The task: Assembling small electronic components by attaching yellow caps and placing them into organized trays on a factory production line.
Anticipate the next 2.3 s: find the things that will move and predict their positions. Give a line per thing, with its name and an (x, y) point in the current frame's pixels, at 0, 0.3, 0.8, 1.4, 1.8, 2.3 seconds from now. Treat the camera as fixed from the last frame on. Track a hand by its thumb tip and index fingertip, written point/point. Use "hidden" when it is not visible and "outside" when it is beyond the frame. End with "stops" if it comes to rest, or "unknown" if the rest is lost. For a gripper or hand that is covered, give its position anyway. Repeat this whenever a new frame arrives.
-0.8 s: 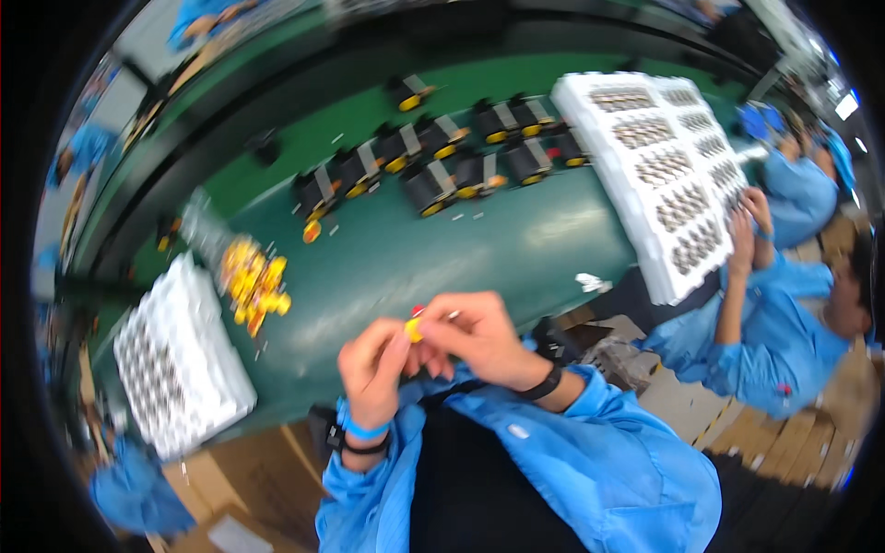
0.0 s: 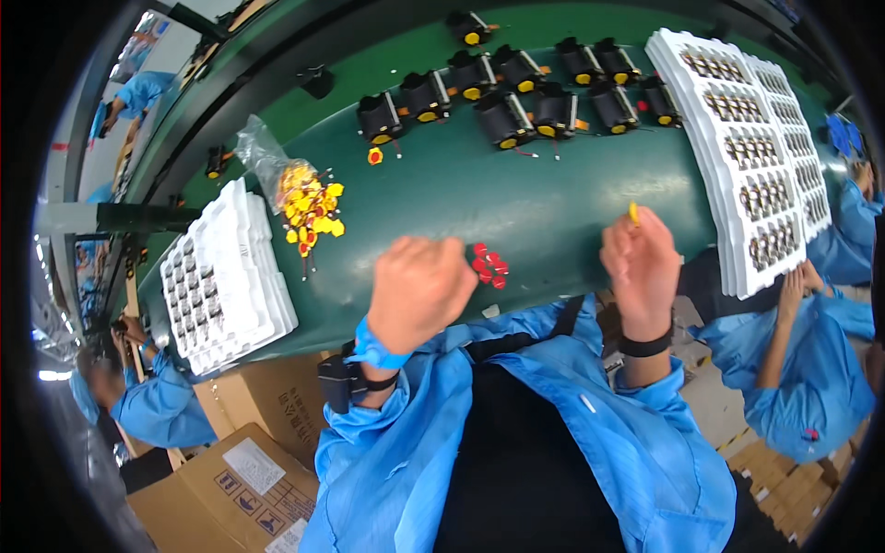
yellow hexagonal component with wire: (633, 213) (599, 210) (584, 226) (460, 235) (465, 250) (454, 294)
black plastic housing: (315, 80) (315, 80) (315, 80) (396, 217) (381, 249) (434, 264)
left hand: (457, 265)/(451, 265) (493, 255)/(480, 248) (293, 78)/(272, 73) (459, 245)/(452, 222) (471, 266)/(458, 237) (452, 291)/(451, 278)
right hand: (638, 212)/(626, 228) (611, 209)/(600, 222) (591, 227)/(583, 234) (482, 231)/(492, 227) (482, 249)/(493, 241) (465, 292)/(461, 217)

